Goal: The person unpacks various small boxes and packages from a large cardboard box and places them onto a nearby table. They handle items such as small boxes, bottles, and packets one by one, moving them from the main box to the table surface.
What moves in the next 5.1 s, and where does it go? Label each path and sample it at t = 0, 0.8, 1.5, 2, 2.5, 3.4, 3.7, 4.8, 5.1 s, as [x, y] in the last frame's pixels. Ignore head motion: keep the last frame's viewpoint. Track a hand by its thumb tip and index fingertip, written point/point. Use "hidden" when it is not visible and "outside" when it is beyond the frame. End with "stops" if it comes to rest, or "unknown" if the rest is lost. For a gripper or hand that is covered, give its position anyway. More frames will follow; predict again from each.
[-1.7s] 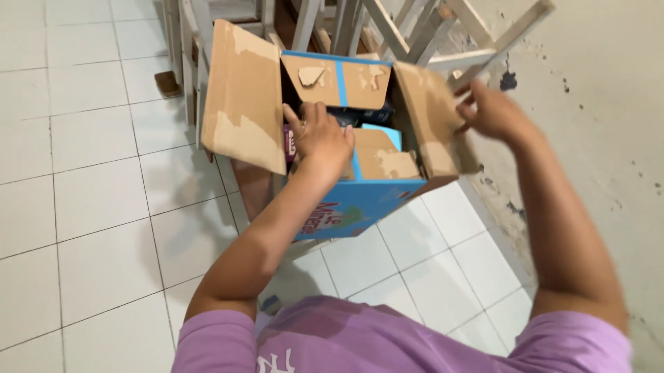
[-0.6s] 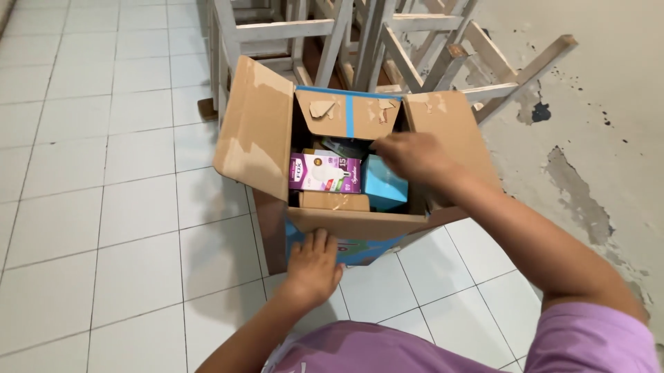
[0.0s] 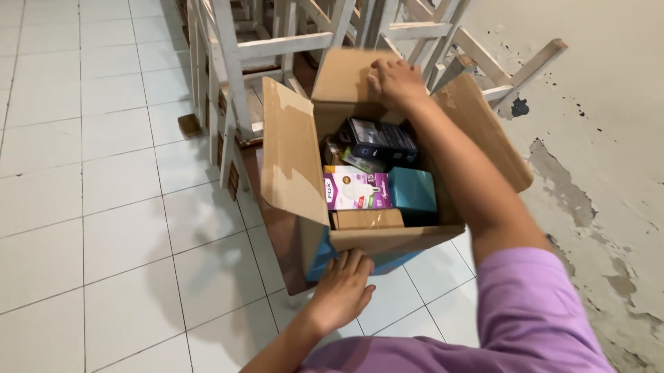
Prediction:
large blue-printed cardboard box: [376, 176] [368, 165] [398, 139] stops
small light blue box: [413, 193] [396, 186] [422, 149] [420, 131] [422, 135] [428, 125] [415, 125] [422, 122] [440, 124]
left hand: [372, 290]/[368, 274] [362, 281]/[357, 271] [389, 180]/[400, 107] [383, 168]/[405, 106] [383, 166]/[407, 114] [372, 169]/[383, 131] [370, 168]/[376, 145] [372, 166]/[392, 136] [368, 155]/[366, 122]
right hand: [369, 80]/[375, 69] [411, 208]/[387, 159] [416, 169]/[420, 109] [401, 145]/[410, 104] [407, 149]/[408, 98] [434, 155]/[433, 148] [411, 156]/[417, 126] [403, 157]/[420, 124] [409, 225]/[409, 190]

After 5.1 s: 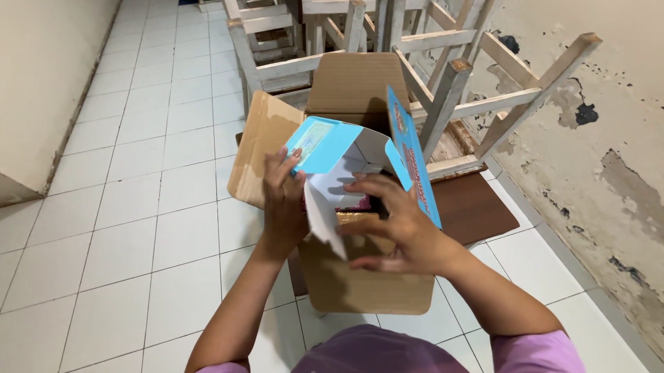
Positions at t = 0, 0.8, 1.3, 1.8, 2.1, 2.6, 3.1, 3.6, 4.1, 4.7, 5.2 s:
large blue-printed cardboard box: [351, 181] [351, 181] [351, 181] [347, 193] [361, 191] stops
small light blue box: [337, 171] [344, 178] [340, 180] [340, 189] [345, 186] [347, 180] [348, 189] [354, 198] [362, 201] [349, 200] [348, 199]
left hand: [330, 196]/[303, 170] [345, 215]/[333, 175] [335, 191]/[312, 167] [329, 179]/[310, 179] [337, 181]/[316, 185] [342, 187]/[320, 177] [338, 188]/[314, 191] [339, 199]/[325, 172] [355, 213]/[348, 196] [367, 240]/[317, 171] [362, 231]/[313, 171]
right hand: [356, 260]/[346, 228] [375, 197]/[347, 149] [367, 202]/[359, 175] [388, 217]/[392, 201] [465, 191]/[456, 184] [393, 197]/[380, 171] [386, 192]/[391, 182] [373, 205]/[383, 161] [393, 169]/[389, 159] [358, 227]/[337, 191] [355, 227]/[333, 200]

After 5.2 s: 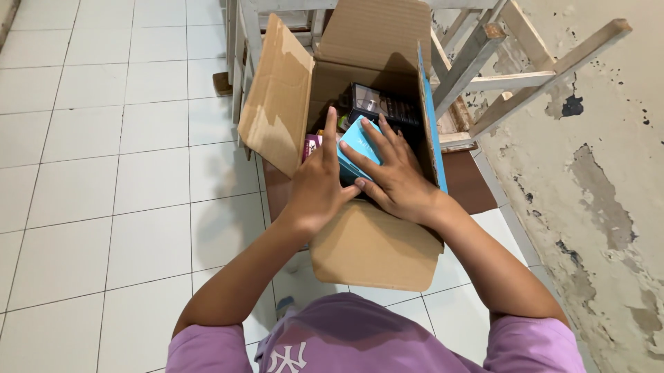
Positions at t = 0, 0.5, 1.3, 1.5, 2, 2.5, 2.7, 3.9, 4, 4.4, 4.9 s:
large blue-printed cardboard box: [363, 145] [363, 145] [363, 145] [363, 145] [363, 145] [363, 145] [363, 145] [398, 156] [402, 152] [413, 145] [352, 137]
small light blue box: [359, 151] [396, 137] [489, 162] [561, 182] [436, 196] hidden hidden hidden hidden hidden hidden
purple light bulb box: [312, 148] [312, 148] [312, 148] [312, 148] [312, 148] [312, 148] [312, 148] [312, 148] [312, 148] [388, 154] [455, 88]
left hand: [365, 187]/[330, 111] [350, 170]/[352, 125] [369, 179]/[366, 166] [354, 196]/[349, 186] [264, 208]/[252, 202] [285, 241]/[275, 228] [378, 219]/[375, 172] [311, 146]/[310, 162] [312, 148]/[309, 160] [325, 164]/[317, 162] [336, 163]/[329, 145]
right hand: [359, 182]/[342, 149] [400, 163]/[422, 105] [500, 163]/[473, 138] [569, 192]/[550, 159] [420, 202]/[445, 185] [515, 194]/[512, 180] [416, 236]/[409, 184] [476, 140]/[483, 133] [441, 145]/[442, 130] [398, 172]/[411, 152] [488, 116]/[500, 93]

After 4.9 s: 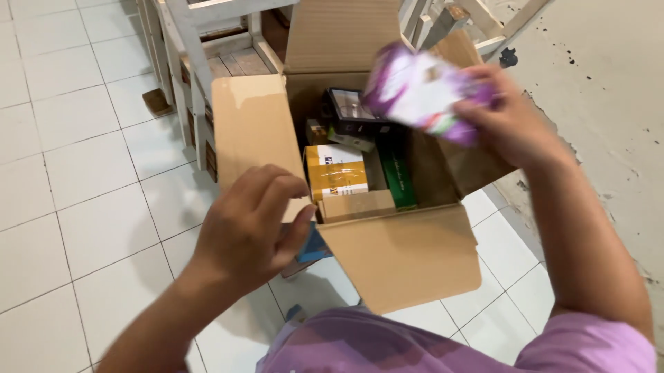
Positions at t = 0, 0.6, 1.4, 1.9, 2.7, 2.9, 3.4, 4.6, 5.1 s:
large blue-printed cardboard box: [363, 155] [363, 155] [363, 155] [328, 167] [319, 163] [315, 158] [313, 177] stops
purple light bulb box: [430, 94] [446, 171] [415, 202] stops
dark box with green packet: [358, 112] [358, 112] [358, 112] [358, 112] [358, 112] [358, 112] [358, 112] [568, 99] [401, 168]
left hand: [310, 209]/[298, 193] [307, 219]/[309, 185] [334, 222]/[342, 194] [334, 234]/[336, 225] [305, 222]/[326, 227] [315, 225]/[325, 223] [269, 174]/[278, 160] [348, 257]/[347, 242] [468, 332]/[460, 311]
right hand: [459, 110]/[464, 80] [463, 174]/[455, 181] [424, 161]/[462, 126] [426, 174]/[445, 148] [418, 182]/[404, 164] [414, 182]/[404, 163] [389, 156]/[379, 140] [595, 113]/[616, 90] [399, 186]/[391, 168]

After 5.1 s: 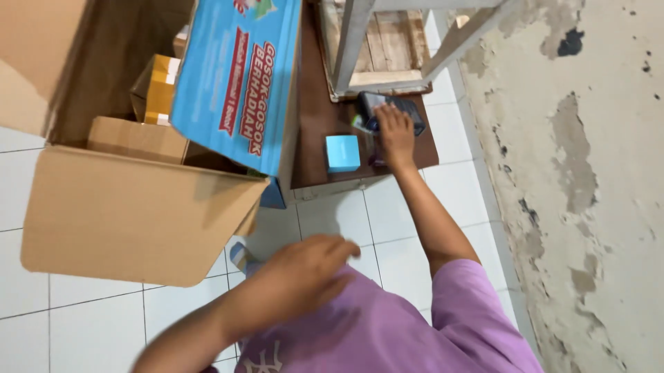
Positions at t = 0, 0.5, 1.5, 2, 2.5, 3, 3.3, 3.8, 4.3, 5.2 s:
large blue-printed cardboard box: [161, 114] [161, 114] [161, 114] [186, 38] [230, 30] [238, 43] [252, 63] [261, 62] [158, 104] [158, 104]
dark box with green packet: [388, 113] [355, 138] [349, 104] stops
small brown box with white label: outside outside outside outside outside outside outside [214, 16] outside outside
white box with yellow tape: [162, 91] [162, 91] [162, 91] [162, 91] [162, 91] [162, 91] [162, 91] [162, 91] [162, 91] [225, 53]
left hand: [343, 281]/[346, 259] [355, 251]/[350, 234] [91, 309]/[78, 291] [122, 167]/[113, 102] [139, 103]/[141, 90] [127, 134]/[123, 74] [238, 169]/[204, 126] [233, 164]/[202, 138] [70, 147]/outside outside
right hand: [381, 133]/[377, 108] [355, 148]/[340, 131] [129, 78]/[127, 44] [296, 66]/[342, 98] [291, 90]/[299, 116] [235, 100]/[258, 145] [265, 128]/[299, 129] [270, 49]/[238, 4] [34, 157]/outside [260, 81]/[186, 4]

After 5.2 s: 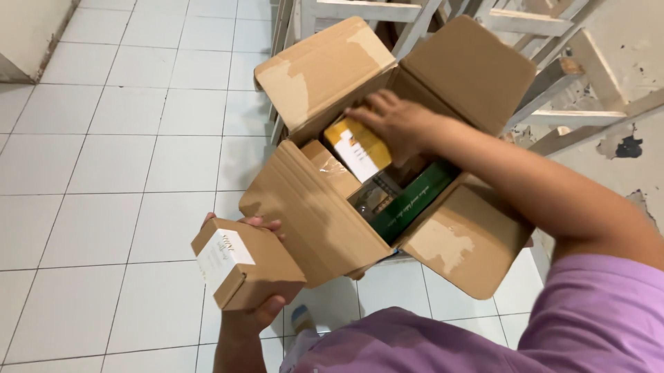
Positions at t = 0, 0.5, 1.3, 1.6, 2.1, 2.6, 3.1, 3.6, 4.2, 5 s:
small brown box with white label: [247, 264] [364, 354] [487, 209] [518, 211] [548, 213] stops
white box with yellow tape: [358, 146] [600, 110] [547, 209] [544, 214] [527, 227] [526, 233] [552, 229] [566, 224] [572, 223] [499, 208]
left hand: [281, 296]/[214, 214] [332, 322]/[351, 300] [453, 226]/[446, 187] [501, 212]/[472, 182] [502, 235]/[501, 204] [492, 247]/[501, 225] [508, 246]/[535, 230] [518, 231]/[541, 210] [535, 235]/[553, 208] [476, 301]/[472, 281]
right hand: [399, 170]/[348, 116] [568, 166]/outside [539, 250]/[597, 238] [534, 253]/[572, 230] [518, 258]/[543, 242] [569, 260]/[577, 247] [529, 261]/[554, 240] [567, 249]/[584, 248] [546, 257]/[540, 253] [513, 233]/[507, 232]

